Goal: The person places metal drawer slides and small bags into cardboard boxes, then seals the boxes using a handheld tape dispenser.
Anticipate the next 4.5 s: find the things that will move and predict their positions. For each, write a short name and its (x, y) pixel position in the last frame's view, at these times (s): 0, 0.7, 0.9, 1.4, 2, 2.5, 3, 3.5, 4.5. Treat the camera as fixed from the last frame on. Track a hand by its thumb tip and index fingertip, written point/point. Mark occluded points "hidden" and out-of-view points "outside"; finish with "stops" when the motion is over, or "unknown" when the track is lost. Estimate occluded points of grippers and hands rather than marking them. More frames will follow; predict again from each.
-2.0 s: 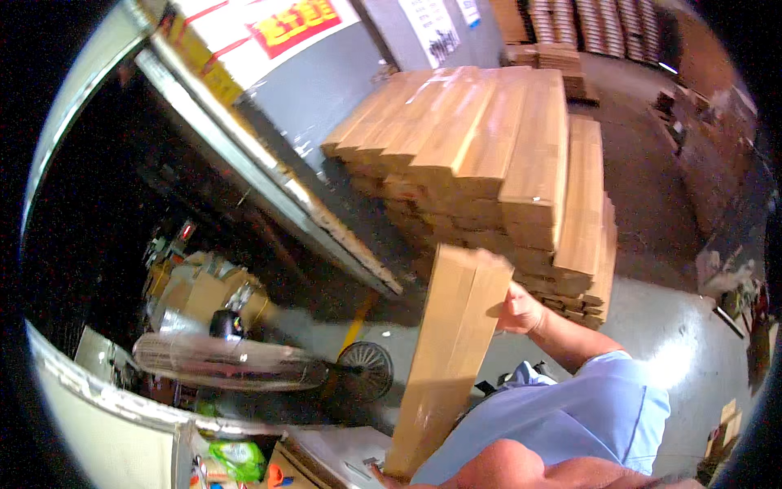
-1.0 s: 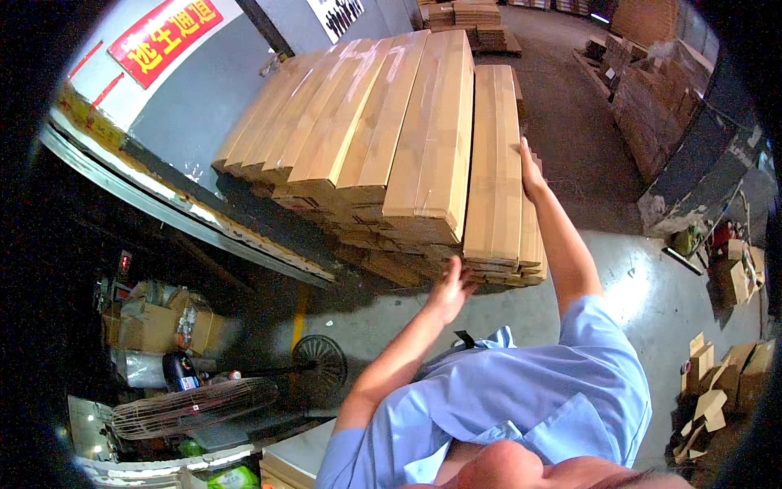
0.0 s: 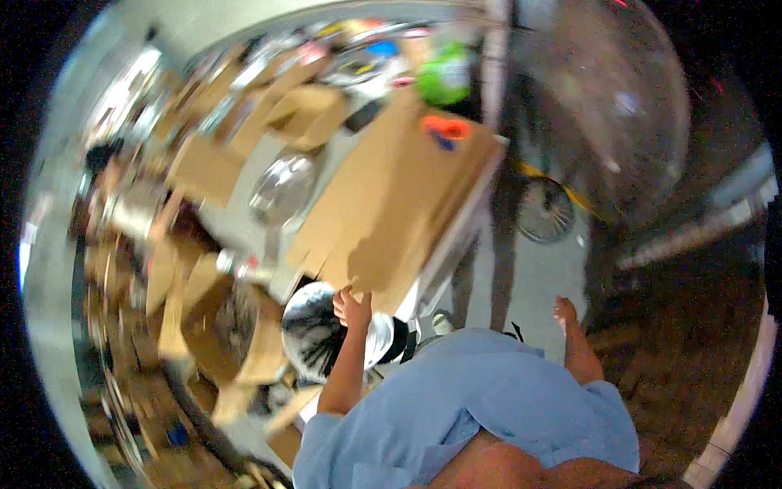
bunch of black rods: hidden hidden (322, 317) (296, 336) (355, 233) (355, 221) stops
white metal drawer slides: hidden hidden hidden hidden hidden hidden hidden (350, 455) (326, 424)
left hand: (368, 295)/(348, 288) (331, 322)/(305, 326) (324, 313)/(321, 320) (284, 345)/(289, 339) (397, 192)/(385, 182) (343, 259)/(310, 275) (324, 368)/(318, 380) (359, 426)/(363, 432) (348, 401)/(351, 406)
right hand: (554, 297)/(553, 297) (427, 233)/(427, 231) (452, 211)/(454, 211) (402, 206)/(405, 207) (419, 200)/(413, 195) (391, 189)/(379, 167) (388, 196)/(373, 185) (395, 210)/(386, 198) (391, 220)/(382, 203)

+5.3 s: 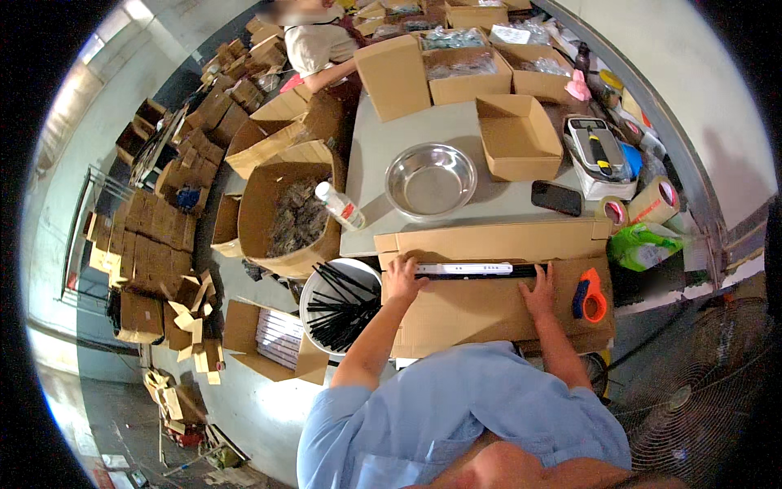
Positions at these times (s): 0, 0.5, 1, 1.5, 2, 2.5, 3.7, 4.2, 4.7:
orange and blue tape dispenser: (590, 297) (590, 297) (592, 299) (592, 289) (600, 300) (600, 300) (517, 202) (511, 197) (507, 203)
left hand: (424, 281)/(416, 261) (418, 286)/(401, 264) (420, 282)/(401, 261) (454, 343)/(462, 304) (437, 341)/(457, 305) (440, 342)/(459, 303) (453, 313)/(458, 297) (450, 311)/(455, 291) (447, 312)/(453, 288)
right hand: (523, 284)/(538, 265) (522, 276)/(539, 258) (571, 314)/(578, 298) (566, 309)/(577, 292) (693, 447)/(685, 444) (582, 295)/(582, 277) (503, 231)/(513, 216) (482, 220)/(495, 204) (551, 211)/(552, 184)

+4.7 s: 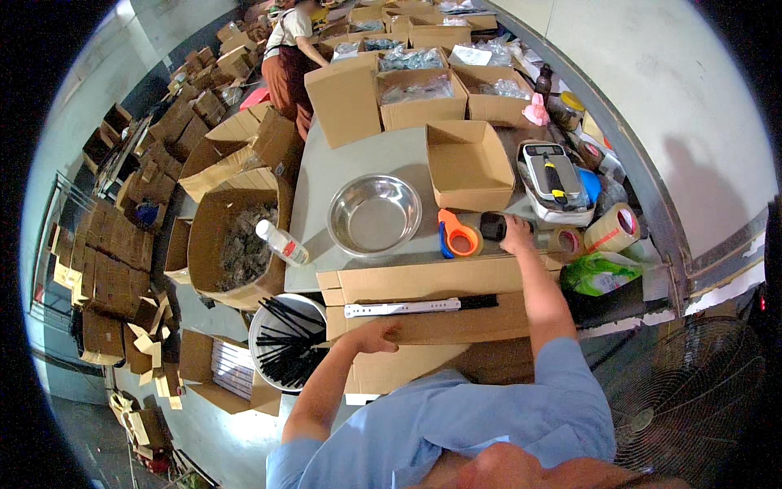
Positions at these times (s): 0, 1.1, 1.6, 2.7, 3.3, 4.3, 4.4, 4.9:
orange and blue tape dispenser: (458, 236) (458, 236) (452, 234) (511, 235) stops
black smartphone: (499, 227) (548, 191) (556, 191) stops
left hand: (395, 348)/(401, 323) (392, 354)/(398, 330) (392, 353)/(398, 332) (396, 353)/(399, 328) (400, 351)/(404, 325) (398, 357)/(400, 332) (400, 362)/(400, 337) (360, 303)/(351, 299)
right hand: (504, 242)/(506, 215) (538, 206)/(561, 195) (447, 257)/(446, 242) (463, 239)/(465, 215) (421, 203)/(430, 184) (475, 359)/(475, 342) (475, 359)/(475, 343) (486, 344)/(480, 336)

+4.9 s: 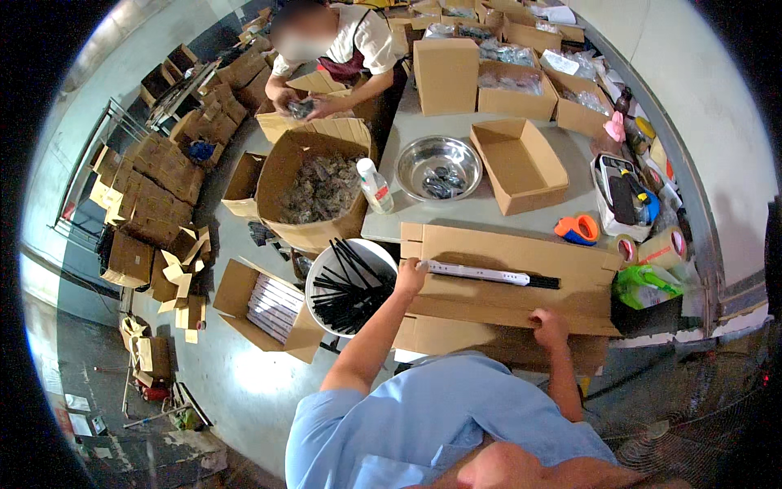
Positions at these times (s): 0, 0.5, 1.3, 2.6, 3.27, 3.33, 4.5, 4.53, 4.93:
clear bag of black parts: hidden hidden hidden hidden (444, 167) (444, 167) (449, 168) (448, 168) (478, 166)
clear bag of black parts: hidden hidden hidden hidden hidden hidden (434, 184) (433, 184) (488, 181)
black bent metal handles: hidden hidden hidden hidden (433, 175) (432, 176) (413, 161) (412, 160) (418, 176)
left hand: (428, 265)/(416, 260) (428, 264)/(420, 265) (438, 308)/(436, 302) (435, 320)/(436, 311) (447, 190)/(447, 184) (441, 182)/(442, 176) (424, 171)/(423, 166) (422, 170)/(421, 166) (425, 167)/(423, 174)
right hand: (537, 326)/(533, 318) (537, 329)/(531, 319) (533, 323)/(531, 311) (529, 333)/(529, 322) (477, 199)/(479, 192) (465, 186)/(468, 180) (436, 206)/(434, 178) (436, 204)/(435, 178) (491, 185)/(486, 169)

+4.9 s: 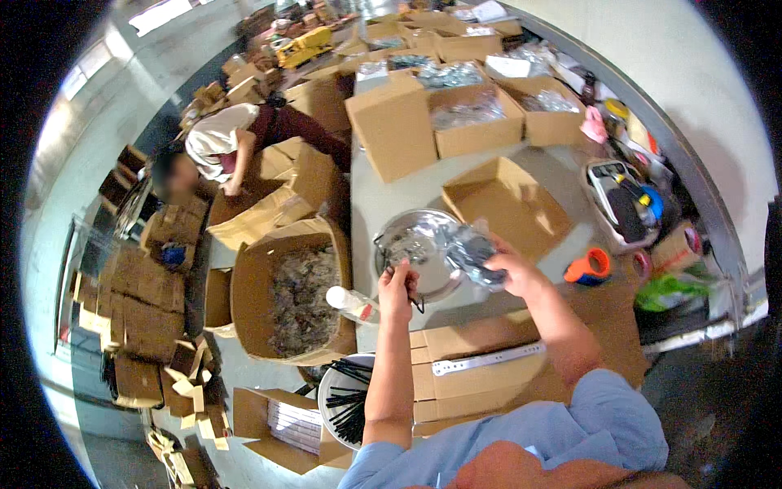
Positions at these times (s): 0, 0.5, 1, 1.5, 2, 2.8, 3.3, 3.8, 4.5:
clear bag of black parts: (464, 247) (557, 350) (567, 350) stops
clear bag of black parts: (483, 265) (569, 351) (612, 333) (590, 325) (590, 329) (598, 331) stops
black bent metal handles: (398, 276) (452, 362) (437, 399) (439, 398) (454, 387) (478, 375) (433, 357) stops
black bent metal handles: hidden hidden hidden (418, 260) (418, 260) (418, 260) (421, 270) (416, 261) (429, 365)
left hand: (402, 262)/(403, 271) (457, 363)/(458, 384) (441, 394)/(445, 414) (448, 394)/(451, 411) (464, 385)/(464, 392) (491, 387)/(500, 380) (453, 365)/(462, 357) (450, 362)/(457, 355) (442, 351)/(449, 347)
right hand: (487, 267)/(473, 244) (557, 371)/(563, 342) (613, 339)/(603, 315) (582, 332)/(587, 322) (587, 329)/(599, 312) (424, 260)/(434, 254) (443, 253)/(447, 249) (419, 260)/(422, 249) (448, 359)/(453, 352)

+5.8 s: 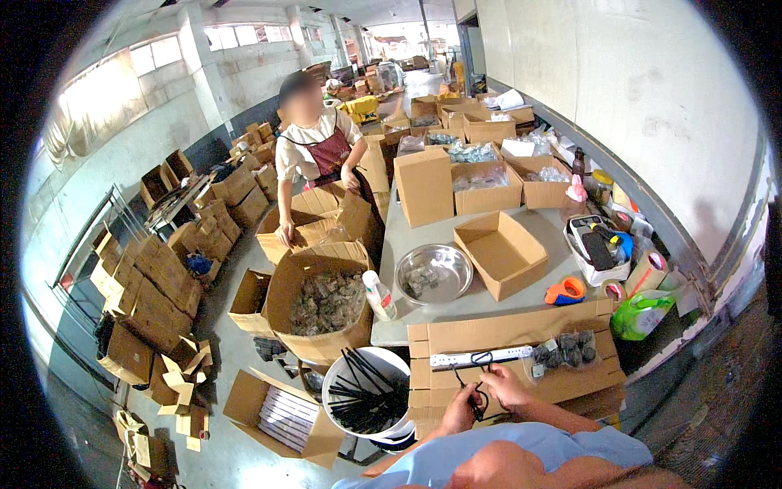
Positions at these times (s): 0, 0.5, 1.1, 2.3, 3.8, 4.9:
black bent metal handles: (468, 394) (473, 388) (493, 389) hidden hidden hidden
black bent metal handles: (484, 374) (484, 384) (496, 389) hidden hidden hidden
small clear bags of screws: (422, 276) (422, 276) (422, 276) (422, 276) (491, 382) (506, 380)
left hand: (471, 386)/(476, 385) (477, 388)/(485, 388) (488, 404)/(483, 381) (465, 395)/(456, 372) (474, 398)/(472, 381) (480, 402)/(473, 383)
right hand: (482, 375)/(484, 380) (476, 381)/(479, 385) (495, 363)/(487, 378) (444, 301)/(443, 298) (492, 392)/(503, 383) (515, 274)/(513, 283)

